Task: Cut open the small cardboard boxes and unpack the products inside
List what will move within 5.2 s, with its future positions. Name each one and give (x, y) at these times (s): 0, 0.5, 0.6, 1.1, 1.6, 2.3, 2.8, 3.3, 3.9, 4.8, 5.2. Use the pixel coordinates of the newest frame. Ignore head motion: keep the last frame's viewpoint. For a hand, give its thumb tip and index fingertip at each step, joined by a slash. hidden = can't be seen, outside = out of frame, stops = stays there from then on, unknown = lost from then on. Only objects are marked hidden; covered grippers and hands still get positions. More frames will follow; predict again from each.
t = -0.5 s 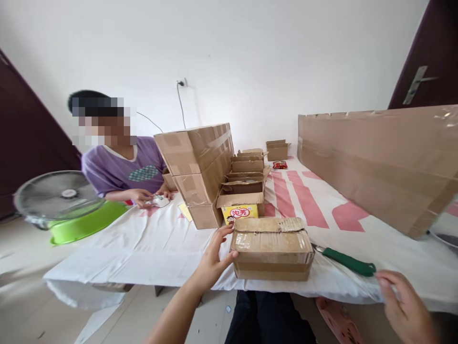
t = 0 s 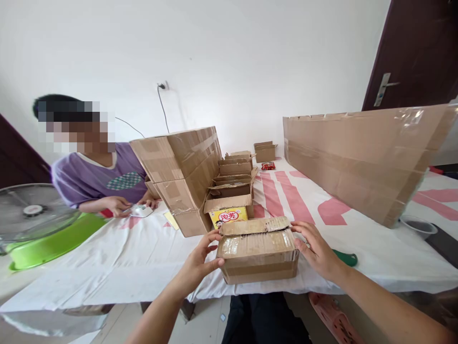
small taped cardboard box with torn flaps: (258, 251) (257, 253) (258, 253) (258, 253) (260, 260) (257, 271) (256, 256) (257, 254) (256, 250) stops
left hand: (223, 257)/(223, 242) (219, 272)/(227, 252) (207, 273)/(225, 261) (244, 256)/(251, 258) (247, 265)/(250, 267) (241, 261)/(249, 243) (244, 245)/(248, 224) (245, 242)/(242, 245) (218, 236)/(223, 235) (219, 222)/(221, 238) (218, 250)/(221, 240)
right hand: (295, 240)/(290, 230) (305, 245)/(289, 242) (308, 247)/(292, 252) (288, 264)/(291, 266) (292, 278)/(283, 270) (292, 297)/(287, 290) (282, 270)/(276, 249) (272, 250)/(277, 241) (297, 245)/(285, 247) (290, 262)/(285, 258) (292, 262)/(283, 252)

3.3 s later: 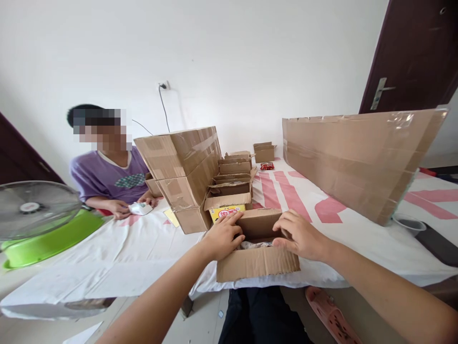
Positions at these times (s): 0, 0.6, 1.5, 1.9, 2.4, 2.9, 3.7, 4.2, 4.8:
blue and white cartoon snack bag: (255, 245) (255, 245) (255, 245) (255, 245) (261, 245) (261, 242) (266, 183) (266, 178) (271, 179)
left hand: (245, 237)/(242, 240) (219, 230)/(223, 230) (220, 217)/(222, 233) (219, 244)/(222, 234) (240, 247)/(247, 241) (236, 238)/(241, 242) (250, 169)/(242, 174) (258, 171)/(251, 176) (246, 163)/(250, 173)
right hand: (270, 243)/(276, 235) (295, 239)/(283, 241) (288, 255)/(283, 251) (289, 255)/(281, 246) (289, 258)/(282, 247) (289, 256)/(282, 245) (273, 194)/(274, 172) (274, 176)/(274, 179) (281, 184)/(276, 181)

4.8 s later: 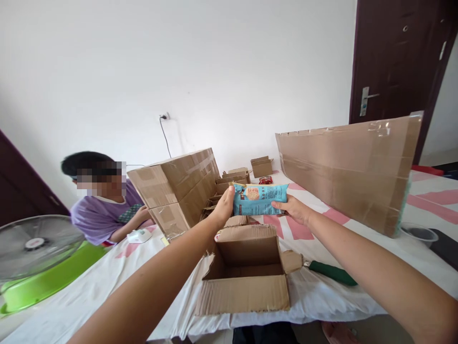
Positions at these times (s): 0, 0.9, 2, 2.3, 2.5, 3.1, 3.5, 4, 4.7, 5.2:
small taped cardboard box with torn flaps: (245, 269) (245, 269) (244, 280) (243, 280) (241, 279) (243, 265) (238, 257) (229, 258) (221, 240) (224, 239)
blue and white cartoon snack bag: (259, 199) (246, 233) (258, 239) (259, 240) (264, 240) (245, 332) (227, 322) (254, 307) (238, 282) (243, 271)
left hand: (234, 184)/(241, 193) (230, 228)/(219, 212) (225, 258)/(215, 272) (206, 274)/(212, 266) (204, 279)/(215, 260) (214, 316)/(205, 264) (212, 299)/(200, 263) (217, 295)/(215, 264) (217, 265)/(214, 261) (215, 267)/(215, 261)
right hand: (270, 203)/(267, 199) (276, 219)/(273, 201) (273, 227)/(276, 222) (276, 227)/(279, 222) (287, 230)/(287, 226) (268, 298)/(262, 286) (249, 291)/(244, 277) (271, 282)/(264, 260) (251, 260)/(252, 249) (255, 256)/(259, 245)

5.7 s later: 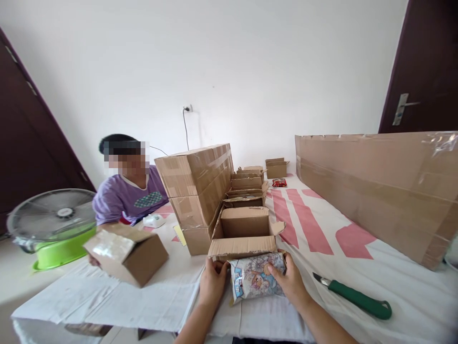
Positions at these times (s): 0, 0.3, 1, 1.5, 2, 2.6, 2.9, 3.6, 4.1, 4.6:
small taped cardboard box with torn flaps: (243, 236) (245, 227) stops
blue and white cartoon snack bag: (258, 276) (257, 277) (254, 276) (234, 261) (246, 261) (245, 260) (245, 260) (247, 252) stops
left hand: (224, 262)/(220, 264) (226, 264)/(223, 257) (239, 275)/(226, 251) (220, 267)/(213, 255) (230, 279)/(233, 262) (227, 278)/(231, 266) (226, 275)/(231, 264) (230, 276)/(233, 256) (230, 272)/(229, 251) (231, 273)/(230, 250)
right hand: (271, 264)/(276, 252) (270, 265)/(275, 253) (274, 264)/(275, 248) (273, 273)/(271, 262) (272, 276)/(269, 269) (269, 278)/(266, 274) (266, 283)/(262, 272) (268, 282)/(262, 261) stops

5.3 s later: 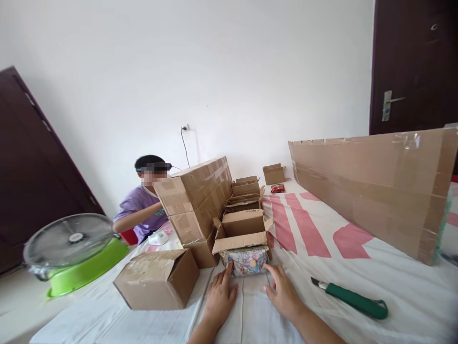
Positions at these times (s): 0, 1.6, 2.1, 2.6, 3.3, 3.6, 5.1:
green utility knife: (352, 299) (352, 299) (352, 299) (352, 299) (261, 250) (222, 264) hidden
small cardboard box with glossy tape: (157, 279) (181, 302) (175, 312) (259, 298) (273, 292) (274, 295) (270, 291)
left hand: (231, 281)/(230, 260) (142, 294)/(148, 280) unknown
right hand: (268, 284)/(262, 263) outside/(226, 300) outside/(238, 287) (317, 296)/(311, 287) (276, 253)/(271, 244) (246, 260)/(239, 258) unknown

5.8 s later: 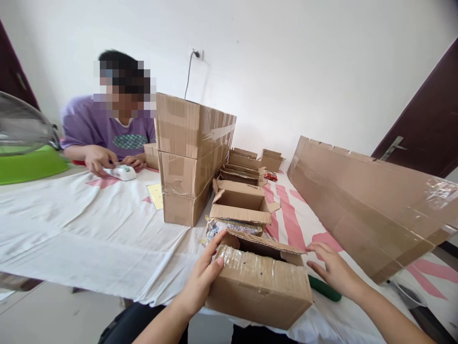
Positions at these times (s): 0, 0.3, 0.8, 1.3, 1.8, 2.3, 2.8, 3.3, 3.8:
right hand: (309, 262)/(304, 252) (304, 264)/(298, 259) (281, 282)/(270, 280) (279, 284)/(264, 274) (264, 259)/(258, 245) (259, 250)/(255, 240) (274, 222)/(267, 223) (263, 252)/(256, 234) outside/(243, 275)

